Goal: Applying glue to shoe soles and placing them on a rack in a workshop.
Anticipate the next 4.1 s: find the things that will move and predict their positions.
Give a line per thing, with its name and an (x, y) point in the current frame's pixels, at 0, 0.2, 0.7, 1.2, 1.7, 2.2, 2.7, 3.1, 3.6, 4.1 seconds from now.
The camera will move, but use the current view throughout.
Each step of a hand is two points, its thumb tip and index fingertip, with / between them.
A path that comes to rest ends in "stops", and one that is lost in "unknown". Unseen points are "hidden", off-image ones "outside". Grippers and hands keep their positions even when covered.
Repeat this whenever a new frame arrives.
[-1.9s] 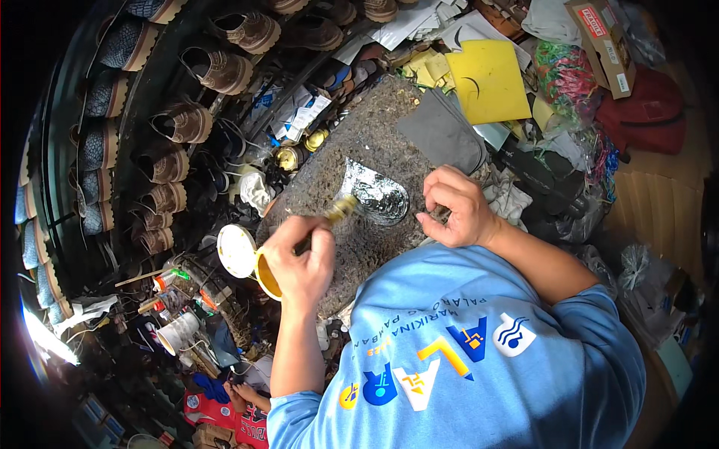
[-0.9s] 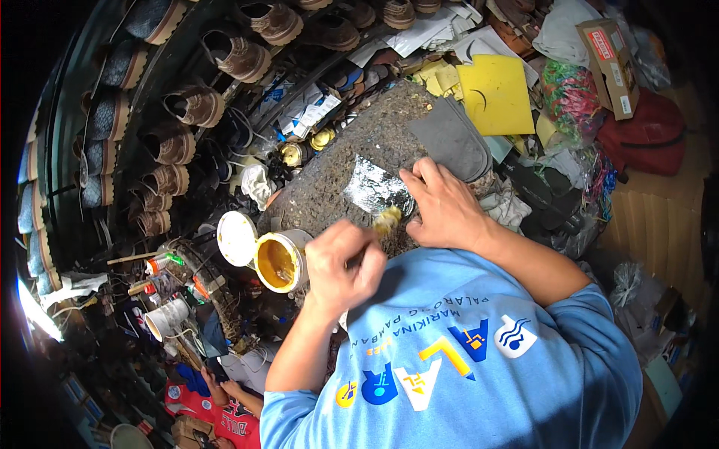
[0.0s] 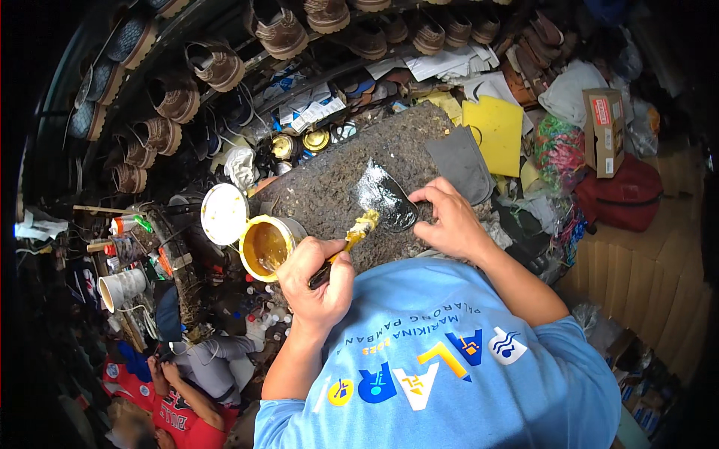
yellow-handled glue brush: (347, 244) (363, 231) (282, 265) (271, 249) (269, 232) (266, 224) (264, 224) (260, 240) (225, 259) (206, 264)
gray rounded sole piece: (385, 198) (385, 198) (381, 197) (526, 57) hidden hidden hidden hidden hidden hidden
left hand: (338, 256)/(339, 251) (362, 242)/(363, 237) (268, 292)/(266, 280) (255, 274)/(255, 262) (253, 258)/(256, 244) (249, 248)/(252, 234) (250, 243)/(253, 230) (249, 259)/(251, 247) (214, 258)/(219, 263) (174, 273)/(185, 279)
right hand: (418, 225)/(414, 197) (420, 215)/(422, 210) (401, 211)/(408, 213) (576, 103)/(524, 40) unknown

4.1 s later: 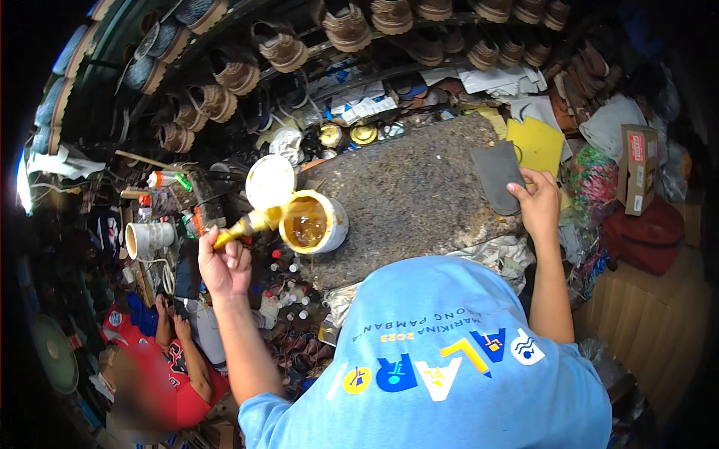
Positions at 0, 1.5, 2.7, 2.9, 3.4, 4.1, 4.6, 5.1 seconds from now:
yellow-handled glue brush: (243, 227) (411, 202) (404, 174) (400, 188) (380, 187) (366, 177) (397, 190) (433, 218)
gray rounded sole piece: (499, 177) (421, 193) stops
left hand: (209, 229)/(219, 236) (414, 201)/(411, 196) (398, 171)/(394, 171) (392, 182)/(391, 182) (369, 180)/(367, 182) (357, 176)/(359, 172) (389, 192)/(391, 197) (427, 215)/(426, 214)
right hand: (511, 187)/(522, 171) (440, 241)/(445, 228) (438, 238)/(445, 235) (437, 237)/(446, 236) (438, 238)/(445, 235) (438, 237)/(446, 235) (439, 237)/(448, 234) (455, 233)/(471, 234)

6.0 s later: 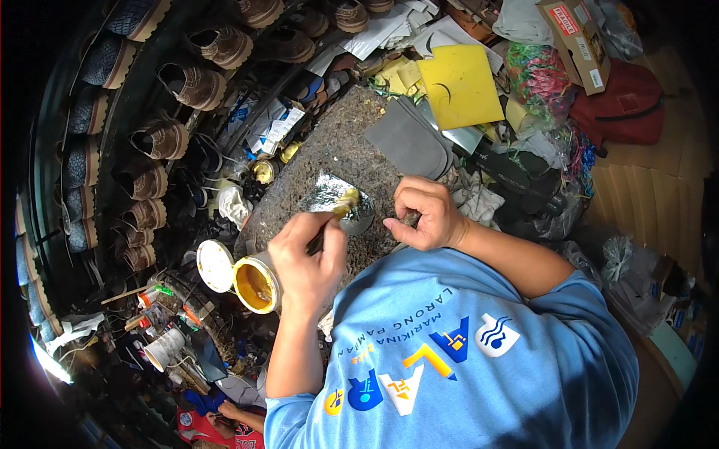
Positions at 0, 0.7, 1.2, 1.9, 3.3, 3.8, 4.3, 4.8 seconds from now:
yellow-handled glue brush: (336, 214) (332, 227) (312, 244) (309, 237) (314, 212) (287, 289) (270, 285) (265, 280)
gray rounded sole piece: (342, 202) (342, 202) (342, 202) (342, 202) (342, 202) (339, 205) (318, 69) hidden
left hand: (330, 226)/(333, 221) (324, 240)/(327, 234) (308, 254)/(310, 246) (304, 246)/(306, 244) (310, 216)/(310, 215) (274, 306)/(275, 299) (261, 302)/(262, 291) (255, 292)/(256, 283)
right hand: (389, 223)/(408, 217) (390, 220)/(408, 215) (389, 218)/(406, 212) (385, 216)/(389, 197) (376, 225)/(370, 190) (366, 210)/(377, 206) (387, 44)/(325, 37) unknown

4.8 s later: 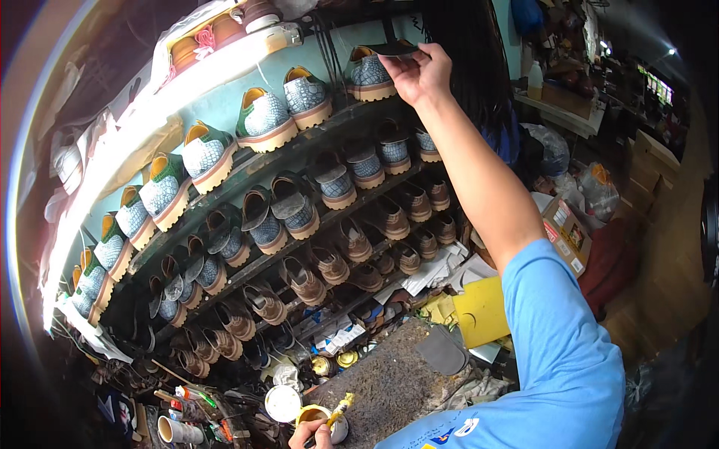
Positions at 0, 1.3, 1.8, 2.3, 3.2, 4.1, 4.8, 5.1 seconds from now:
yellow-handled glue brush: (333, 419) (306, 422) (299, 429) outside (333, 385) (378, 399) (386, 387) (390, 384)
gray rounded sole piece: (442, 350) (442, 350) (448, 350) (429, 357) (392, 382) stops
left hand: (322, 424)/(324, 419) (296, 429)/(297, 429) (276, 423)/(286, 430) (255, 443)/outside (287, 398)/(301, 388) (372, 405)/(374, 400) (385, 386)/(383, 390) (384, 380)/(381, 386)
right hand: (419, 41)/(400, 42) (421, 71)/(403, 81) (454, 358)/(463, 329) (439, 350)/(442, 346) (416, 407)/(418, 396) stops

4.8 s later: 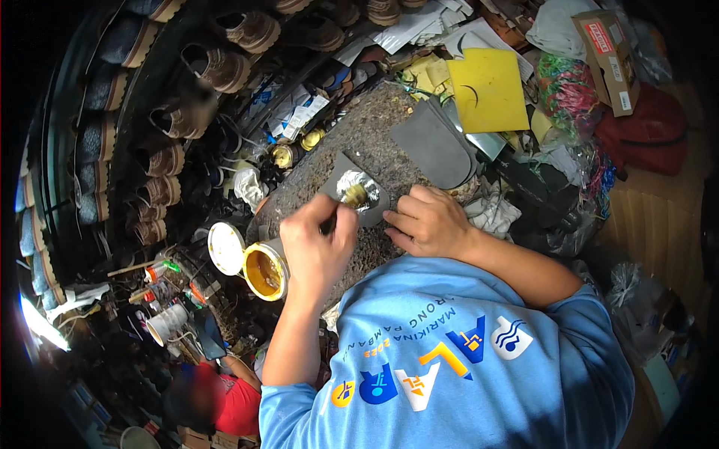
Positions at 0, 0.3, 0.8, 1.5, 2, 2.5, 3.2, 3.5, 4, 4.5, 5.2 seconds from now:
yellow-handled glue brush: (343, 205) (347, 202) (323, 163) (326, 199) (317, 204) (348, 231) (351, 216) (345, 220) (355, 209) (335, 232) (311, 222)
left hand: (341, 206)/(338, 211) (338, 197)/(335, 206) (316, 160)/(313, 166) (318, 195)/(318, 201) (307, 208)/(308, 212) (340, 231)/(337, 239) (349, 224)/(350, 225) (340, 231)/(341, 229) (345, 217)/(347, 214) (325, 239)/(330, 232) (308, 228)/(311, 222)
right hand: (395, 234)/(393, 218) (392, 233)/(390, 218) (393, 233)/(389, 218) (394, 232)/(390, 217) (394, 232)/(392, 218) (395, 230)/(391, 217) (405, 226)/(415, 207) stops

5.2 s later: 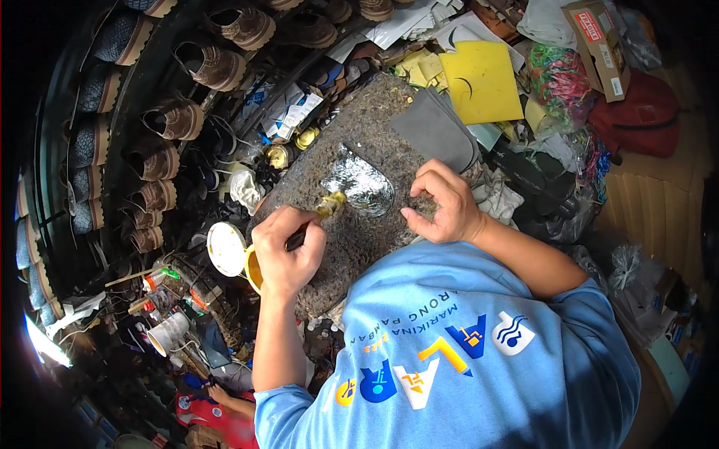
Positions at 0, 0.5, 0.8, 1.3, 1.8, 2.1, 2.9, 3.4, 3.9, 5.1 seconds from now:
yellow-handled glue brush: (316, 217) (317, 200) (352, 225) (316, 170) (354, 241) (328, 213) (341, 230) (323, 264) (286, 275) (284, 276)
gray rounded sole piece: (361, 182) (361, 182) (361, 182) (361, 182) (361, 182) (361, 182) (356, 179) (347, 181) (337, 82) hidden
left hand: (312, 224)/(315, 217) (307, 204)/(310, 204) (345, 222)/(343, 227) (313, 173)/(313, 172) (347, 251)/(349, 247) (319, 221)/(323, 218) (327, 241)/(330, 240) (320, 278)/(321, 266) (282, 286)/(281, 282) (279, 286)/(280, 281)
right hand: (410, 212)/(418, 195) (402, 209)/(394, 165) (399, 215)/(392, 167) (399, 206)/(386, 163) (406, 195)/(386, 162) (406, 159)/(395, 138) (390, 187)/(394, 200) (386, 178)/(390, 181) (450, 75)/(336, 54) unknown

